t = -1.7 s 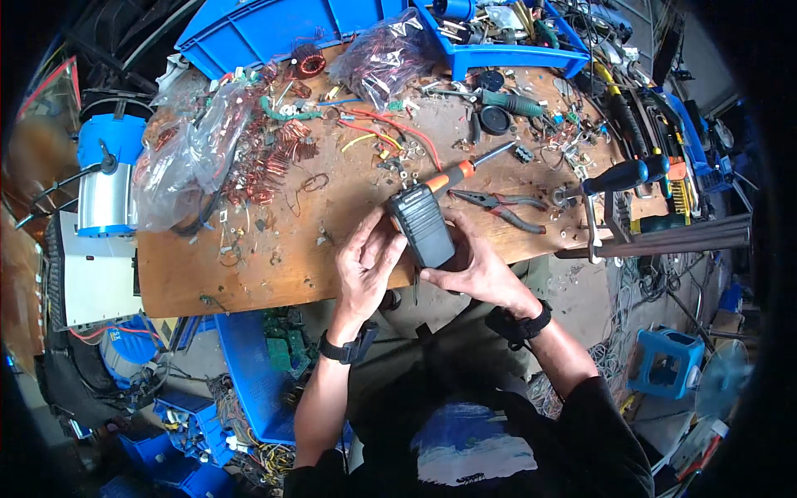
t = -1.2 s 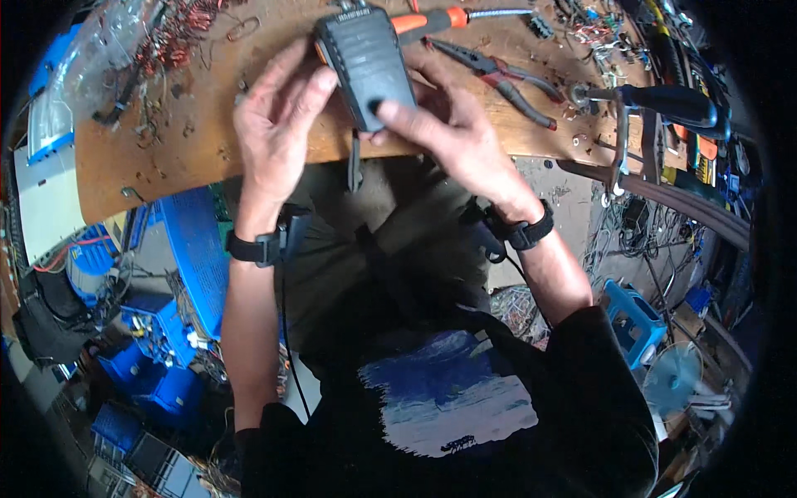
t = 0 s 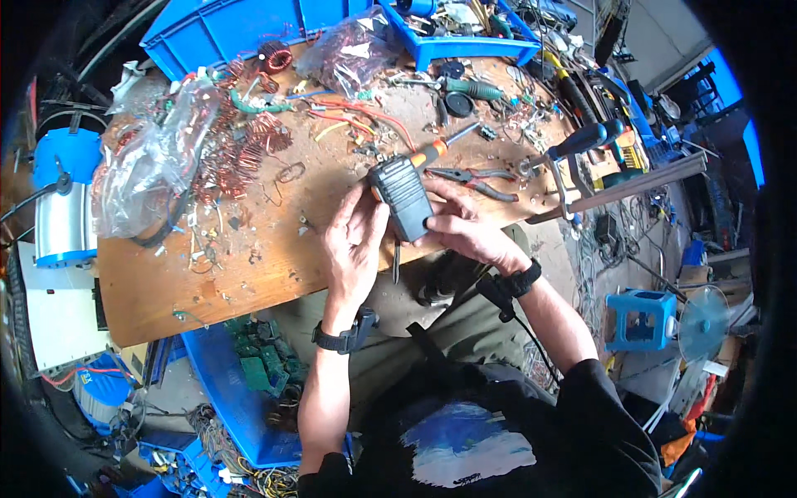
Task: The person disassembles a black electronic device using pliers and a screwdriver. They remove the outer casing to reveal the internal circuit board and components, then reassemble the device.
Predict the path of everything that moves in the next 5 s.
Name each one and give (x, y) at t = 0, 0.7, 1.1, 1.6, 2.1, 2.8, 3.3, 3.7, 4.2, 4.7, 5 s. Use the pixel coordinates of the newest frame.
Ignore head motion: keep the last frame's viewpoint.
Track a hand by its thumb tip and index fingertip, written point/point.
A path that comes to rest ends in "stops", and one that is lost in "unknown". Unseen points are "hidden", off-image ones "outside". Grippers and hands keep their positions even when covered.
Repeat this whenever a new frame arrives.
black walkie-talkie: (402, 198) (384, 207) (385, 206) (384, 209) (383, 208) (378, 209) (378, 207) (380, 211) stops
left hand: (382, 208)/(369, 178) (378, 219)/(354, 185) (382, 218)/(357, 185) (381, 220)/(351, 185) (378, 220)/(356, 185) (384, 223)/(361, 193) (389, 229)/(368, 192) (394, 237)/(375, 195) (396, 240)/(375, 196) stops
right hand: (428, 217)/(409, 184) (413, 245)/(399, 191) (414, 241)/(395, 197) (415, 240)/(394, 198) (414, 247)/(395, 200) (410, 247)/(396, 198) (407, 231)/(406, 207) (411, 228)/(413, 209) (409, 231)/(416, 209) (410, 231)/(413, 213) (409, 235)/(409, 218)

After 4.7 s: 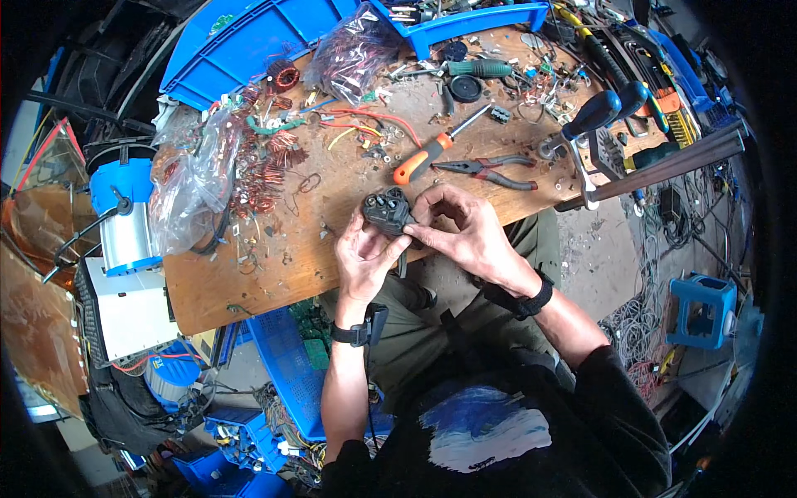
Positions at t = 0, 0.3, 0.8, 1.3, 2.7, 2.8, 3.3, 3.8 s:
left hand: (407, 240)/(382, 195) (407, 242)/(381, 194) (406, 239)/(381, 195) (406, 237)/(381, 194) (407, 235)/(383, 193) (407, 236)/(383, 194) (398, 229)/(374, 194) (370, 222)/(356, 185)
right hand: (412, 231)/(417, 212) (413, 234)/(415, 217) (413, 232)/(419, 211) (413, 232)/(422, 213) (411, 230)/(418, 207) (412, 231)/(418, 208) (415, 244)/(427, 229) (440, 214)/(432, 199)

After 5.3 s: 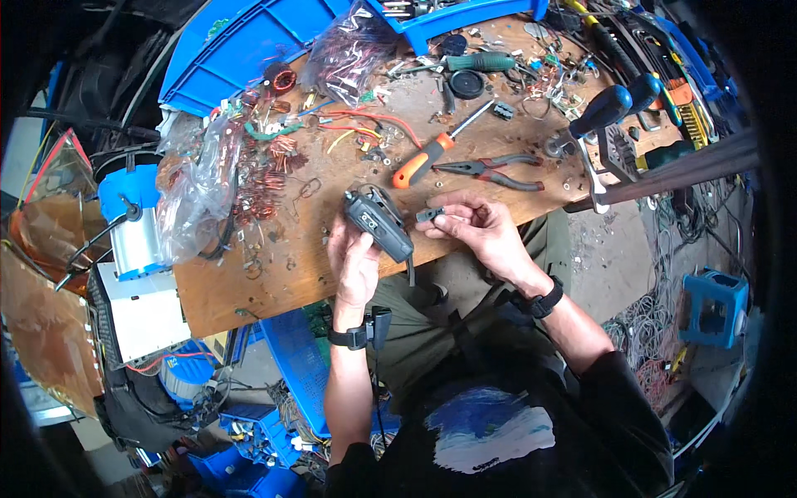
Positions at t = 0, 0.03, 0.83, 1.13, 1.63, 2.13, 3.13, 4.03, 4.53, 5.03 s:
black walkie-talkie: (380, 224) (379, 224) (385, 223) (388, 224) (388, 224) (387, 227) (450, 296) (443, 301) (446, 299) (453, 299)
left hand: (367, 233)/(355, 191) (368, 234)/(355, 191) (377, 230)/(360, 188) (381, 228)/(362, 186) (381, 228)/(367, 189) (379, 234)/(368, 191) (446, 309)/(400, 251) (448, 317)/(408, 263) (463, 325)/(422, 266) (475, 327)/(441, 269)
right hand: (442, 220)/(431, 202) (443, 219)/(432, 202) (432, 245)/(425, 227) (426, 251)/(423, 232) (425, 252)/(421, 234) (423, 257)/(421, 236) (474, 348)/(474, 278) (464, 331)/(457, 281) (466, 318)/(452, 286) (479, 303)/(460, 292)

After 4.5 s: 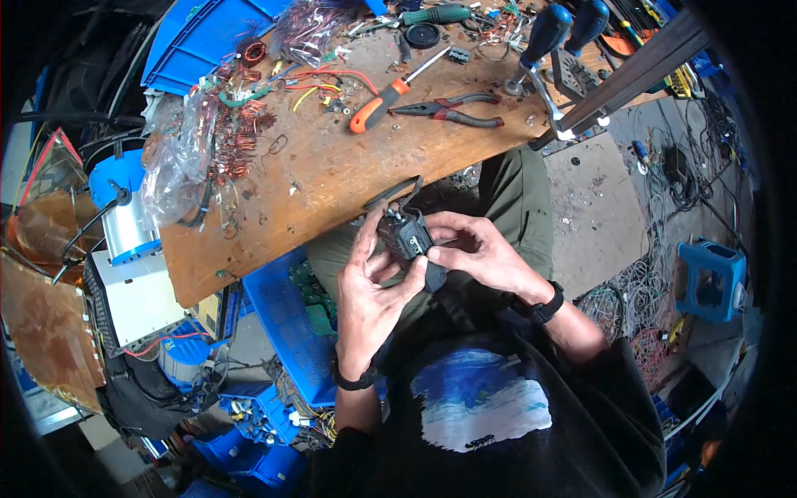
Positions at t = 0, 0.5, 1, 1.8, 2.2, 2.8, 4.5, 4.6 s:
black walkie-talkie: (407, 237) (416, 238) (485, 193) (485, 194) (471, 205) (443, 226) (392, 250) (392, 250)
left hand: (425, 261)/(380, 204) (438, 264)/(401, 207) (487, 247)/(459, 200) (498, 248)/(473, 215) (520, 217)/(513, 183) (446, 259)/(431, 193) (398, 263)/(353, 219) (397, 263)/(354, 219)
right hand: (429, 255)/(415, 225) (445, 243)/(427, 234) (513, 214)/(502, 174) (509, 210)/(505, 169) (516, 218)/(506, 192) (460, 240)/(461, 197) (433, 269)/(422, 231) (433, 269)/(422, 231)

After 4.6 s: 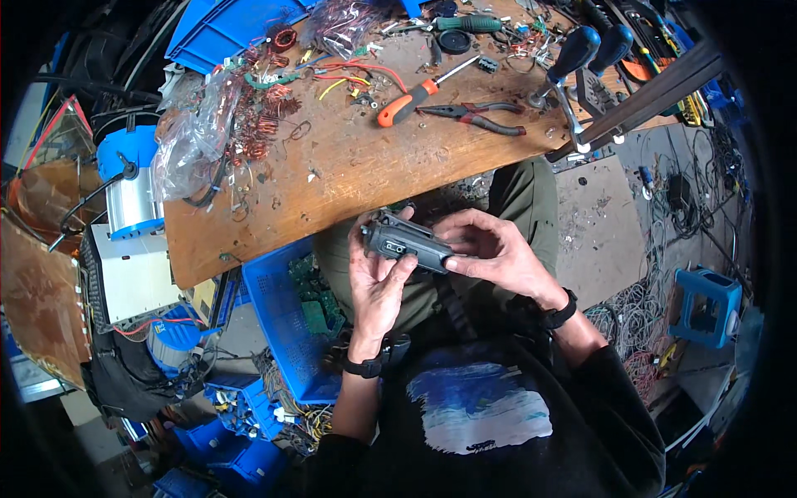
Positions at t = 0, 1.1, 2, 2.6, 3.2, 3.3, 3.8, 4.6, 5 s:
black walkie-talkie: (408, 244) (409, 250) (393, 279) (420, 262) (420, 249) (422, 249) (404, 243) stops
left hand: (413, 257)/(372, 210) (431, 270)/(386, 214) (418, 299)/(380, 246) (444, 285)/(415, 226) (445, 269)/(418, 218) (445, 269)/(418, 218) (407, 238)/(388, 210) (365, 229)/(418, 234) (370, 229)/(419, 235)
right hand: (449, 265)/(439, 228) (448, 282)/(446, 243) (417, 320)/(402, 258) (444, 305)/(430, 236) (442, 290)/(428, 231) (441, 291)/(428, 230) (444, 283)/(422, 228) (445, 260)/(432, 245) (446, 257)/(434, 248)

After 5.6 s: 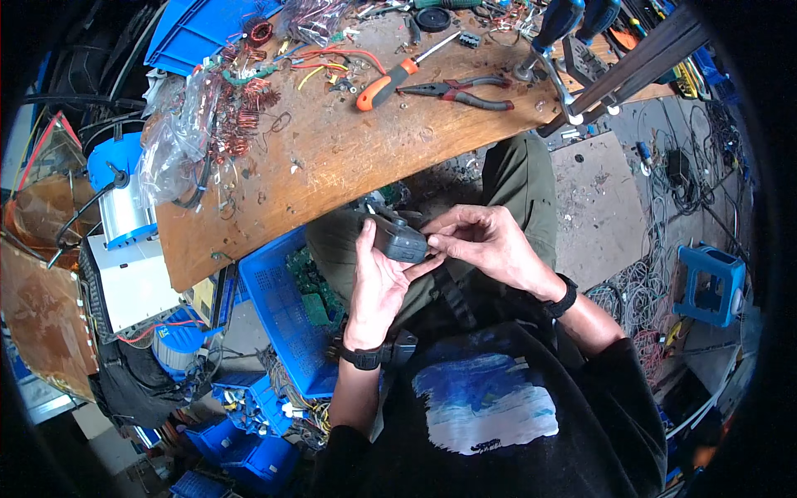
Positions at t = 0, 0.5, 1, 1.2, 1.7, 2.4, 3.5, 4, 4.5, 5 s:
black walkie-talkie: (397, 238) (389, 240) (389, 248) (393, 250) (387, 260) (409, 265) (435, 252) (429, 251) (405, 247) (425, 249)
left hand: (362, 219)/(406, 218) (376, 236)/(384, 211) (404, 254)/(362, 213) (418, 264)/(368, 216) (406, 284)/(358, 227) (435, 288)/(395, 227) (450, 266)/(433, 222) (447, 270)/(419, 227) (435, 262)/(400, 218) (437, 264)/(410, 222)
right hand: (435, 241)/(428, 234) (437, 254)/(429, 237) (441, 265)/(427, 237) (446, 268)/(429, 234) (439, 281)/(441, 225) (436, 282)/(430, 242) (457, 260)/(451, 229) (441, 228)/(443, 222) (428, 256)/(424, 228) (437, 258)/(429, 219)

